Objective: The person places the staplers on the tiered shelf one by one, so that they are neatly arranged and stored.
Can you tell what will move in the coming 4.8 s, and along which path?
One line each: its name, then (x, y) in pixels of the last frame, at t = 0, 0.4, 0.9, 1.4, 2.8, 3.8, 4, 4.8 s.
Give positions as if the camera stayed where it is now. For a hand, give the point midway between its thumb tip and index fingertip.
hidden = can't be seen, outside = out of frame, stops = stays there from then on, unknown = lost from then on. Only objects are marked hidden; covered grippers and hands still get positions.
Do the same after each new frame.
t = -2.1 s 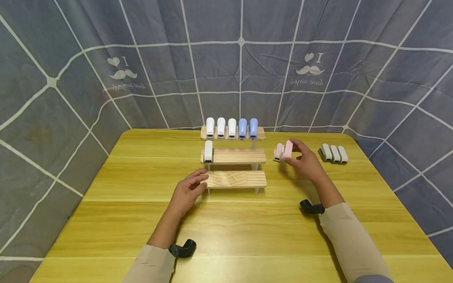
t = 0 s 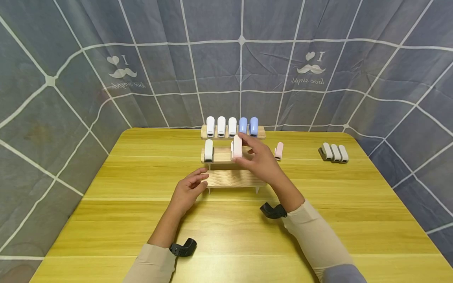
pink mini stapler: (236, 147) (229, 149) (222, 152) stops
right hand: (233, 147) (224, 149) (217, 152) (216, 151) (218, 150) (264, 146) (273, 145) (279, 147)

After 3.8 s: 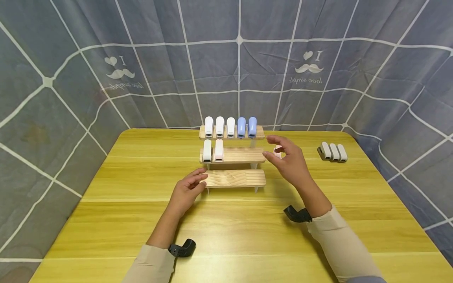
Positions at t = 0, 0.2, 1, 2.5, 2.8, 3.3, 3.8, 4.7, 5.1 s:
pink mini stapler: (277, 152) (277, 152) (277, 152) (277, 150) (278, 150) (278, 148) (278, 147) (265, 149) (253, 150)
right hand: (263, 145) (272, 145) (278, 146) (276, 149) (276, 148) (276, 147) (277, 145) (262, 148) (250, 150)

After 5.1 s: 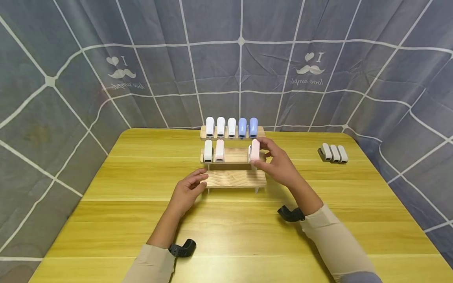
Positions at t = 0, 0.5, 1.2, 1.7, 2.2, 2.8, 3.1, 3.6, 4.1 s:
pink mini stapler: (254, 151) (242, 152) (232, 153) (231, 152) stops
right hand: (251, 151) (238, 152) (228, 152) (226, 152) (226, 151) (226, 150) (226, 150) (227, 150) (249, 148)

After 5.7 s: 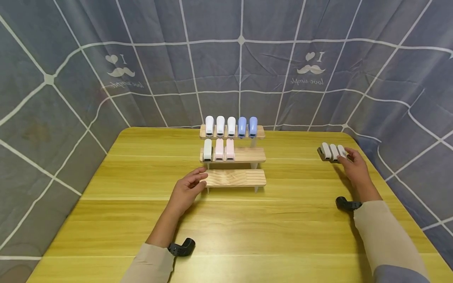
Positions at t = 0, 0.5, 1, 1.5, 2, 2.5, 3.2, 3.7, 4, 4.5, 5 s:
pale green mini stapler: (342, 152) (338, 155) (336, 156) (336, 155) (336, 156) (338, 155) (332, 150) (316, 145) (305, 145) (289, 148) (274, 150)
right hand: (341, 150) (339, 152) (335, 153) (335, 153) (335, 153) (337, 153) (331, 148) (313, 143) (302, 142) (286, 146) (270, 149)

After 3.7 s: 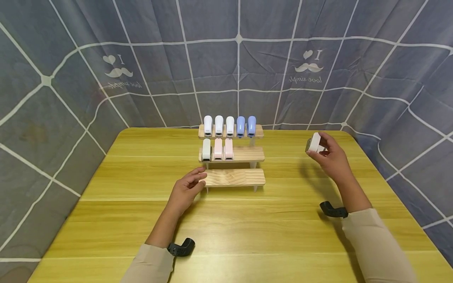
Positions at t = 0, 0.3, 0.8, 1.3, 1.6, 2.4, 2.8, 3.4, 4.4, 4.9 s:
pale green mini stapler: (314, 143) (303, 143) (287, 147) (272, 149) (259, 150) (243, 150) stops
right hand: (312, 141) (301, 141) (284, 145) (269, 148) (255, 149) (238, 150) stops

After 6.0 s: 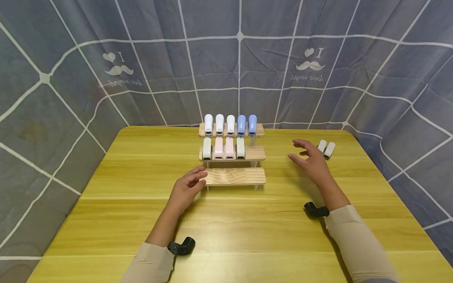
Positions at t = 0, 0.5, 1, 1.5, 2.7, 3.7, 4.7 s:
pale green mini stapler: (329, 150) (329, 150) (329, 150) (329, 150) (328, 152) (325, 148) (299, 143)
right hand: (289, 148) (315, 146) (330, 146) (328, 147) (328, 149) (324, 145) (297, 142)

